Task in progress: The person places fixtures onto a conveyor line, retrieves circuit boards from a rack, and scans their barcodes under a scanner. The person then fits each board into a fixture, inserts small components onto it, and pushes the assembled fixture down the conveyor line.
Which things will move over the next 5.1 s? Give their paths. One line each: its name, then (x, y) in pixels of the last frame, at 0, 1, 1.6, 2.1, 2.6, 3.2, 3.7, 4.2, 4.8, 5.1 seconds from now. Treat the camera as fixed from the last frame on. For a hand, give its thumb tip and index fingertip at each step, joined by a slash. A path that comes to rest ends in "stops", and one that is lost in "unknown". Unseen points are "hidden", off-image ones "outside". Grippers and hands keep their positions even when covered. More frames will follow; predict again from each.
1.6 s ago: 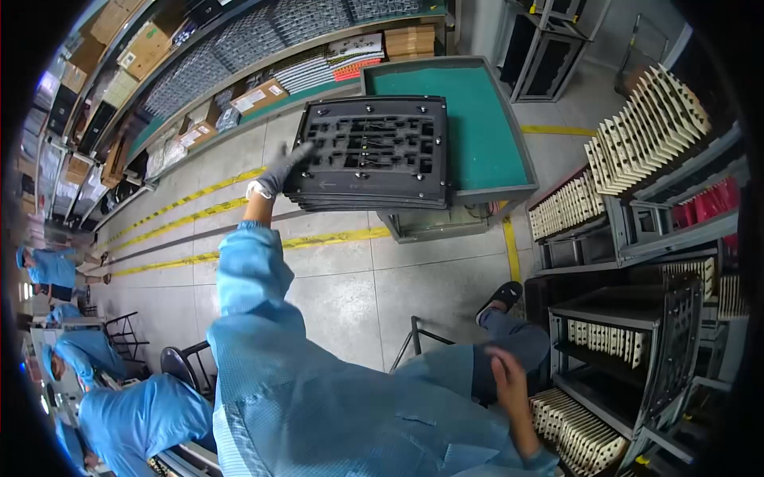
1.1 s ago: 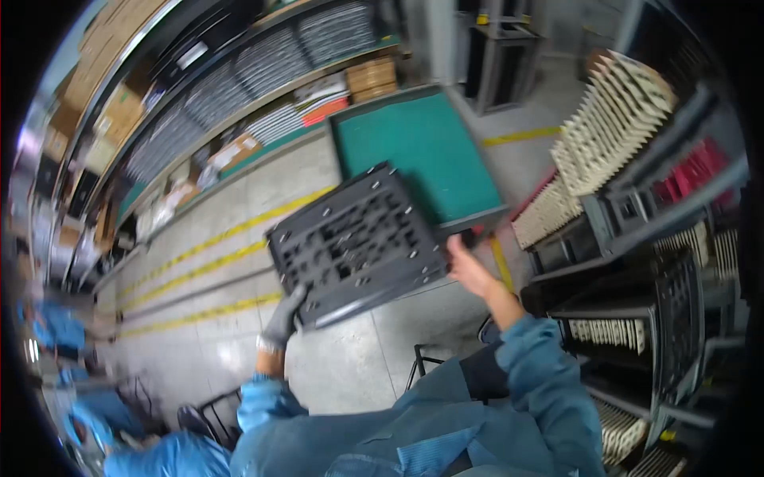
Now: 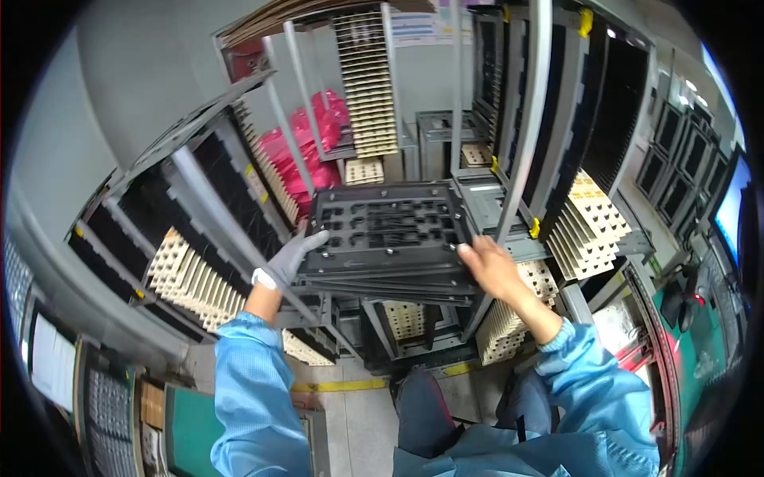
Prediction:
stack of black fixtures: (384, 238) (434, 239) stops
black fixture tray: hidden (654, 391) (651, 399) (646, 390) (681, 417) (681, 417) (626, 408) (629, 400) stops
cream circuit board: (593, 209) (593, 209) (593, 209) (593, 209) (643, 279) (684, 385) (677, 364) (686, 342) (689, 335) (688, 335)
left hand: (326, 235)/(332, 231) (630, 345)/(622, 337) (640, 349)/(633, 346) (643, 279)/(643, 269) unknown
right hand: (462, 248)/(477, 238) (674, 421)/(665, 411) (673, 426)/(664, 426) (669, 430)/(673, 423) unknown

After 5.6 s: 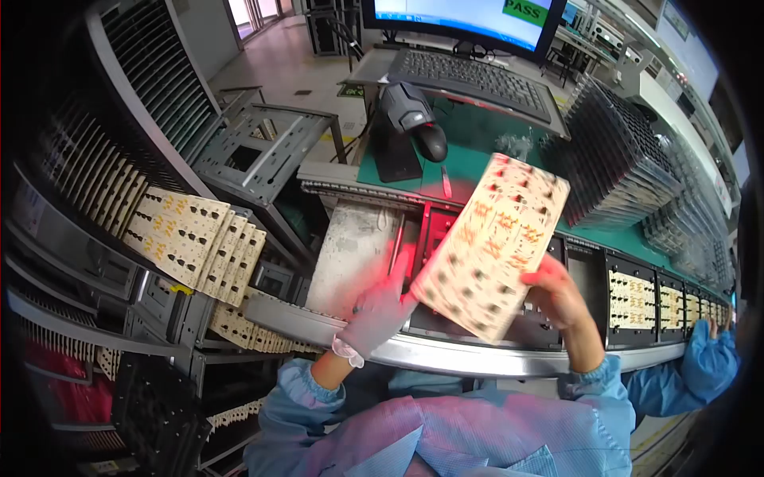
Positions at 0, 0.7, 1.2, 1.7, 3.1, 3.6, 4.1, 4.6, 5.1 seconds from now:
black fixture tray: (492, 280) (505, 283) (505, 283) (515, 287) (507, 282) stops
cream circuit board: (493, 247) (508, 277) (516, 281) (520, 285) (510, 280) stops
left hand: (422, 290)/(401, 254) (451, 312)/(455, 271) (480, 289)/(484, 260) (477, 248)/(477, 239) (453, 271)/(457, 254) unknown
right hand: (525, 271)/(510, 244) (541, 252)/(534, 243) (568, 274)/(572, 258) (570, 264)/(575, 258) (655, 162)/(656, 157) unknown

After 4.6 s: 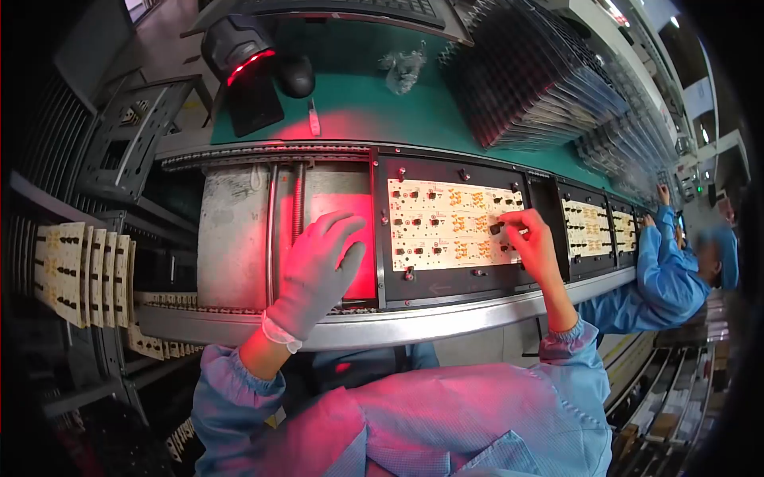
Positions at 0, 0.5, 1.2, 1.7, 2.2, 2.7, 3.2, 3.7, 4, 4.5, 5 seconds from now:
black fixture tray: (125, 467) (125, 467) (125, 467) (125, 467) (125, 467) (125, 467) (125, 467) (125, 467) (119, 435) (132, 471) (220, 291)
left hand: (358, 247)/(360, 225) (352, 250)/(356, 226) (341, 250)/(345, 227) (335, 251)/(337, 228) (327, 251)/(330, 229) (320, 250)/(323, 230) (312, 245)/(313, 226) (92, 439)/(81, 439) outside outside (143, 359)/(130, 333)
right hand: (508, 229)/(501, 218) (504, 227)/(505, 218) (499, 214)/(497, 205) (494, 209)/(495, 204) (490, 203)/(497, 203) (497, 207)/(494, 198) (500, 204)/(502, 190) (218, 342)/(213, 338) (170, 403)/(169, 403) (121, 425)/(109, 403) (320, 201)/(284, 217)

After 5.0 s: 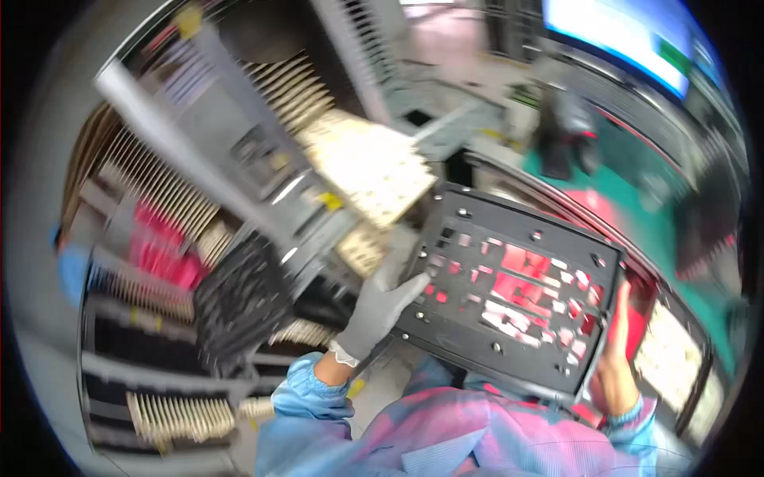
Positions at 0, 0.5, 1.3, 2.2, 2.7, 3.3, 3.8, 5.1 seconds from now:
black fixture tray: (513, 290) (579, 267) (564, 259) (592, 246) stops
cream circuit board: (358, 155) (358, 155) (358, 155) (521, 215) (613, 216) (607, 189) (609, 185) (604, 182)
left hand: (404, 283)/(400, 255) (515, 237)/(513, 216) (420, 231)/(423, 215) (454, 298)/(467, 294) (505, 226)/(509, 191) (498, 230)/(502, 201) stops
right hand: (623, 278)/(590, 273) (646, 280)/(621, 279) (611, 295)/(631, 268) (620, 261)/(557, 257) (631, 236)/(616, 218) (626, 202)/(612, 189) (624, 194)/(612, 183) (622, 189)/(609, 179)

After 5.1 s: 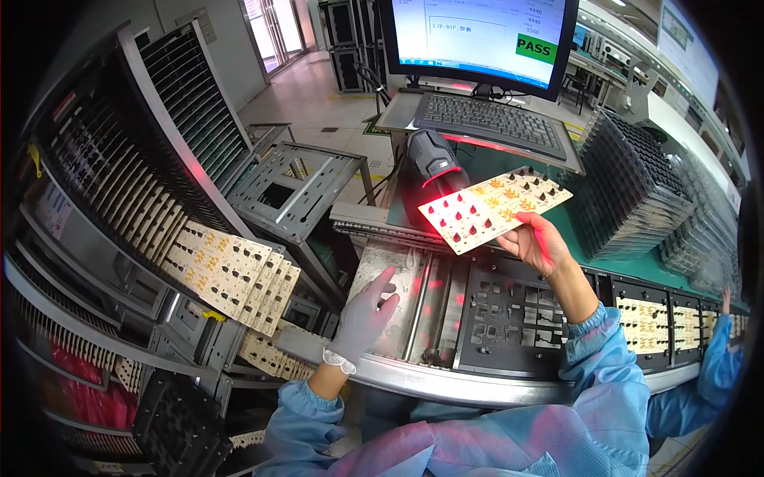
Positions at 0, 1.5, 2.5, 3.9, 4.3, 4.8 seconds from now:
black fixture tray: (525, 316) (525, 316) (525, 316) (587, 319) (584, 314) (574, 319)
cream circuit board: (495, 209) (571, 300) (563, 317) (571, 323) stops
left hand: (395, 300)/(390, 270) (400, 308)/(397, 280) (530, 360)/(538, 327) (542, 286)/(537, 280) (545, 361)/(554, 347) (541, 349)/(555, 338)
right hand: (519, 212)/(501, 205) (600, 303)/(589, 306) (587, 350)/(593, 315) (614, 293)/(617, 290) (614, 352)/(620, 345) (613, 346)/(617, 353)

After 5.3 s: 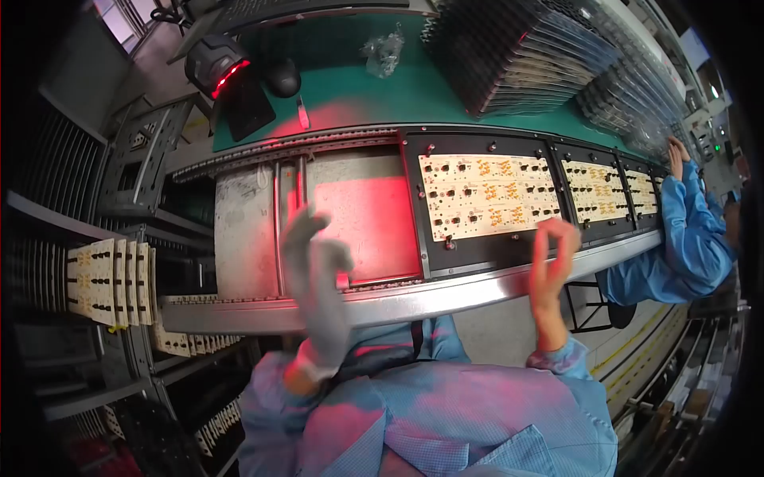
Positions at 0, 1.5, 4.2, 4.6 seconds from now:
black fixture tray: hidden (172, 472) (343, 198) (343, 198)
cream circuit board: (92, 281) hidden hidden (202, 255)
left hand: (321, 251)/(315, 219) outside (160, 324)/(140, 299) (199, 408)/(185, 394)
right hand: (536, 233)/(537, 232) (192, 423)/(171, 385) (322, 301)/(312, 289) (325, 229)/(267, 264)

